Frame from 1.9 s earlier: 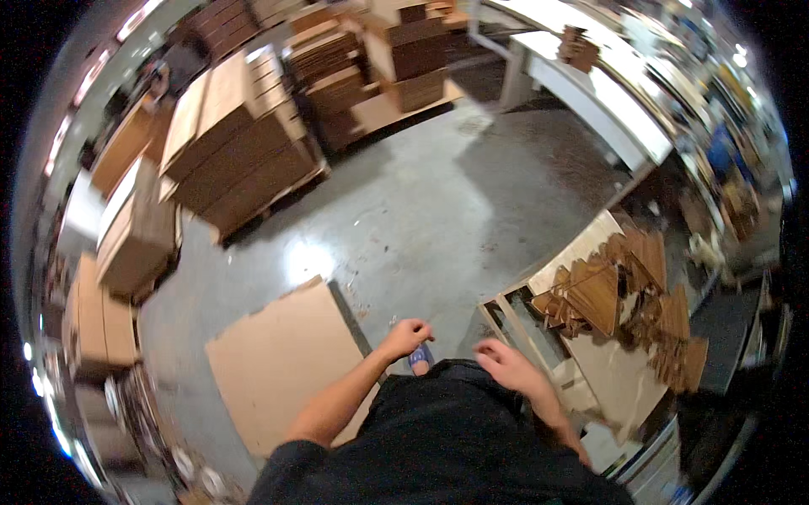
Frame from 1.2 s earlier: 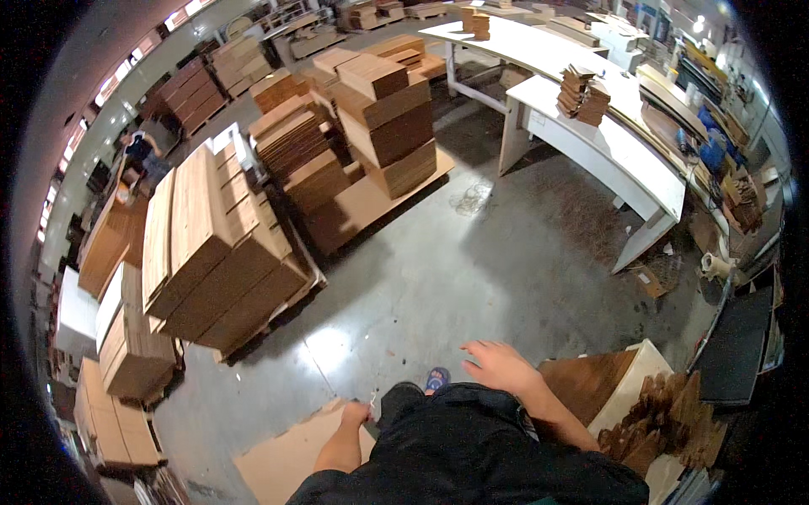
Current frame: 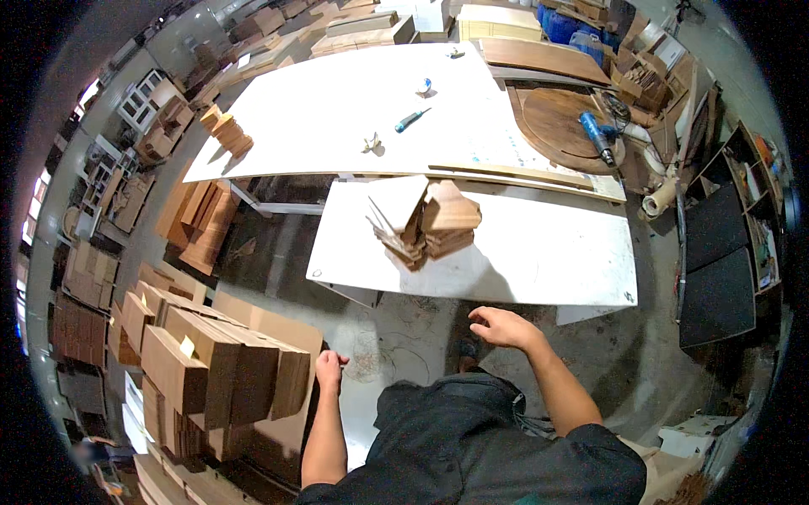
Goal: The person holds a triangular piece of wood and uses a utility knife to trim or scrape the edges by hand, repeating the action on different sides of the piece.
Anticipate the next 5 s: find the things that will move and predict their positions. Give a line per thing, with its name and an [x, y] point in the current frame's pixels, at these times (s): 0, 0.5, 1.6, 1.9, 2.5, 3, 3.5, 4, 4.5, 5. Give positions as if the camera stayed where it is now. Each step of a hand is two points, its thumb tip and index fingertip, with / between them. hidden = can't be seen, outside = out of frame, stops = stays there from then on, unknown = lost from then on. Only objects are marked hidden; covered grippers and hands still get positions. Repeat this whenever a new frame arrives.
blue and black utility knife: [410, 120] [408, 123] [521, 337] outside outside hidden hidden hidden hidden hidden
left hand: [333, 351]/[340, 358] [396, 140]/[391, 139] [481, 339]/[515, 334] outside outside unknown
right hand: [473, 326]/[475, 318] [535, 322]/[539, 328] [444, 444]/[461, 437] outside outside unknown

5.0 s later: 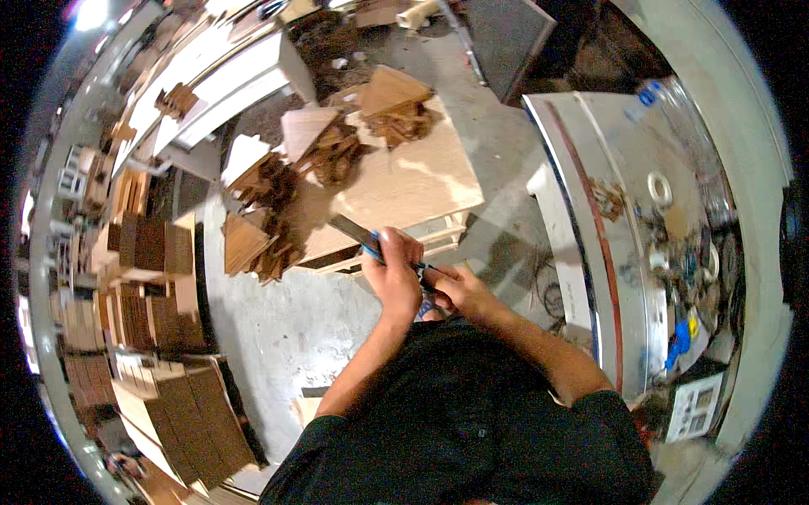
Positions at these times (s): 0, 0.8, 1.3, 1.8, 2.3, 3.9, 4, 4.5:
blue and black utility knife: [394, 259] [372, 243] [407, 240] [409, 247] [404, 250] [420, 245] [426, 247] [496, 265]
left hand: [382, 229]/[401, 248] [339, 234]/[367, 214] [384, 221]/[404, 210] [382, 227]/[404, 219] [386, 226]/[412, 222] [419, 247]/[421, 236] [417, 248]/[417, 237] [480, 260]/[479, 233]
right hand: [425, 277]/[426, 293] [418, 239]/[409, 246] [400, 217]/[392, 236] [402, 225]/[392, 239] [423, 220]/[421, 219] [417, 206]/[416, 217] [415, 208]/[415, 216] [495, 256]/[492, 254]

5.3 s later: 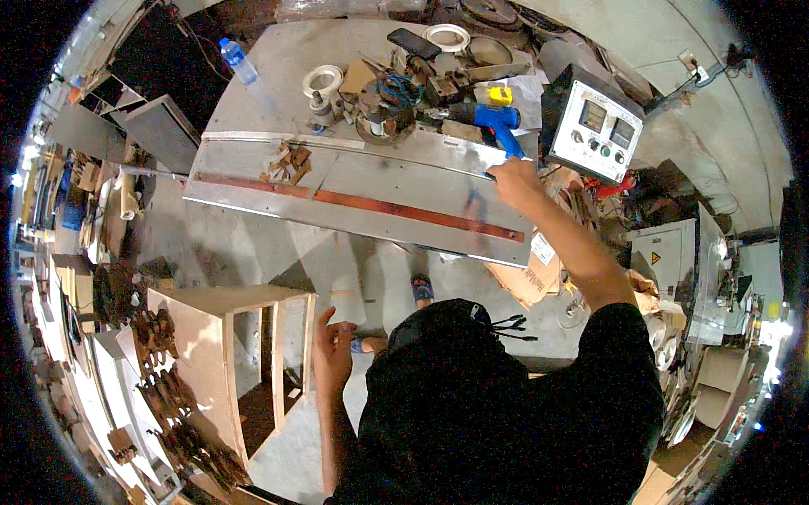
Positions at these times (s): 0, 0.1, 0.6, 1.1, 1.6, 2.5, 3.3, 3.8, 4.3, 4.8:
blue and black utility knife: [494, 174] [496, 175] [499, 175] hidden hidden [455, 240] [303, 329] [268, 357] [223, 378] [232, 348]
left hand: [346, 325]/[335, 310] [364, 323]/[353, 308] [368, 310]/[357, 294] [353, 315]/[343, 301] [333, 309]/[325, 294] [373, 294]/[378, 283] [288, 333]/[295, 304] [244, 360]/[251, 334] [208, 388]/[213, 359] [213, 370]/[224, 336]
right hand: [500, 182]/[494, 175] [503, 178]/[496, 173] [509, 178]/[509, 176] [491, 186]/[493, 184] [486, 203]/[491, 197] [452, 242]/[444, 229] [289, 317]/[300, 329] [254, 350]/[260, 355] [222, 379]/[224, 369] [248, 352]/[239, 336]

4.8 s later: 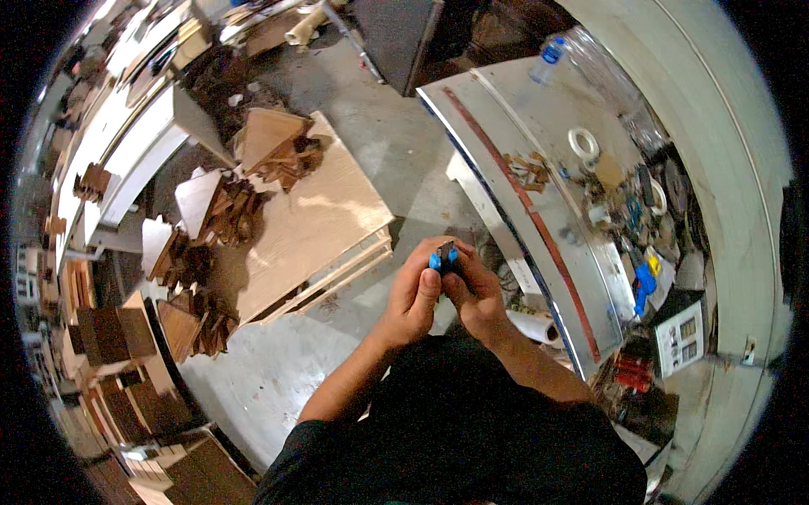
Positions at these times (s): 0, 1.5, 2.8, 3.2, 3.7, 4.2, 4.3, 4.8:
blue and black utility knife: [444, 265] [558, 292] [608, 398] [572, 471] outside outside outside outside
left hand: [434, 272]/[456, 252] [559, 272]/[563, 289] [609, 390]/[600, 403] [580, 462]/[567, 472] outside outside outside outside
right hand: [442, 279]/[435, 256] [558, 315]/[563, 302] [598, 405]/[610, 406] [570, 478]/[576, 481] outside outside outside outside

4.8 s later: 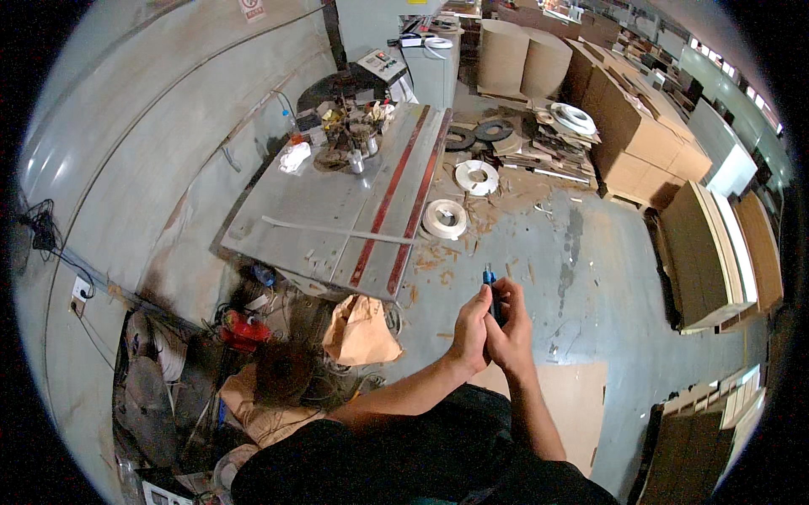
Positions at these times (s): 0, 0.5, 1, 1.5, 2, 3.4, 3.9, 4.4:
blue and black utility knife: [493, 298] [529, 198] [498, 137] [472, 102] [456, 107] [408, 177] [401, 184] [399, 162]
left hand: [483, 286]/[505, 292] [520, 188]/[537, 193] [487, 132]/[500, 132] [459, 94]/[471, 96] [442, 102]/[450, 100] [398, 186]/[391, 173] [394, 194]/[383, 182] [393, 161]/[382, 156]
right hand: [485, 312]/[499, 283] [525, 208]/[530, 187] [497, 142]/[497, 129] [494, 106]/[490, 90] [481, 137]/[473, 136] [447, 166]/[436, 174] [431, 169]/[421, 176] [425, 155]/[422, 163]

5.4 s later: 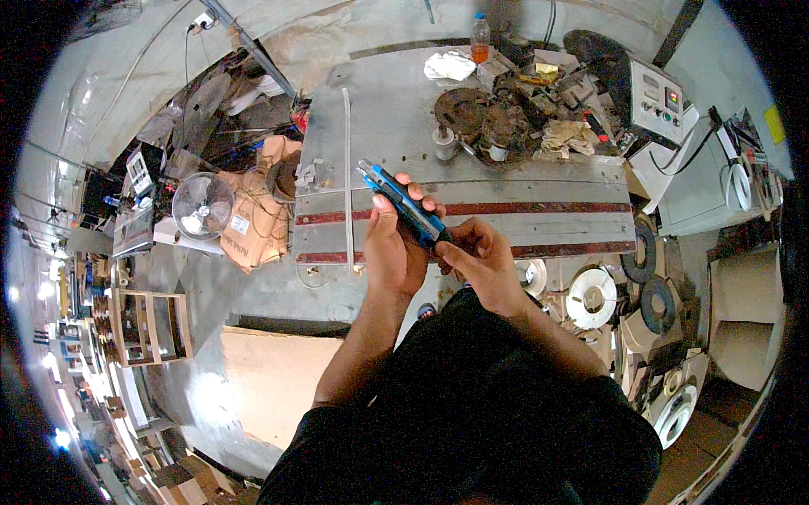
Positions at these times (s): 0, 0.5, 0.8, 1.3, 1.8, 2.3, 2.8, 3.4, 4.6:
blue and black utility knife: [404, 206] [424, 205] [422, 214] [386, 286] [401, 289] [340, 289] [231, 370] [201, 390] [128, 324]
red and black utility knife: [599, 131] [599, 131] [599, 131] [588, 124] [569, 125] [418, 194] [264, 346] [203, 371] [116, 307]
left hand: [372, 197]/[404, 178] [398, 198]/[423, 179] [394, 202]/[422, 191] [389, 267]/[387, 274] [414, 272]/[406, 276] [362, 268]/[349, 263] [243, 348]/[234, 356] [198, 370]/[199, 377] [126, 313]/[128, 317]
right hand: [442, 244]/[449, 243] [459, 239]/[465, 239] [444, 253]/[450, 246] [584, 133]/[589, 124] [577, 136]/[565, 134] [444, 190]/[416, 200] [290, 321]/[289, 331] [221, 363]/[222, 362] [127, 303]/[131, 306]

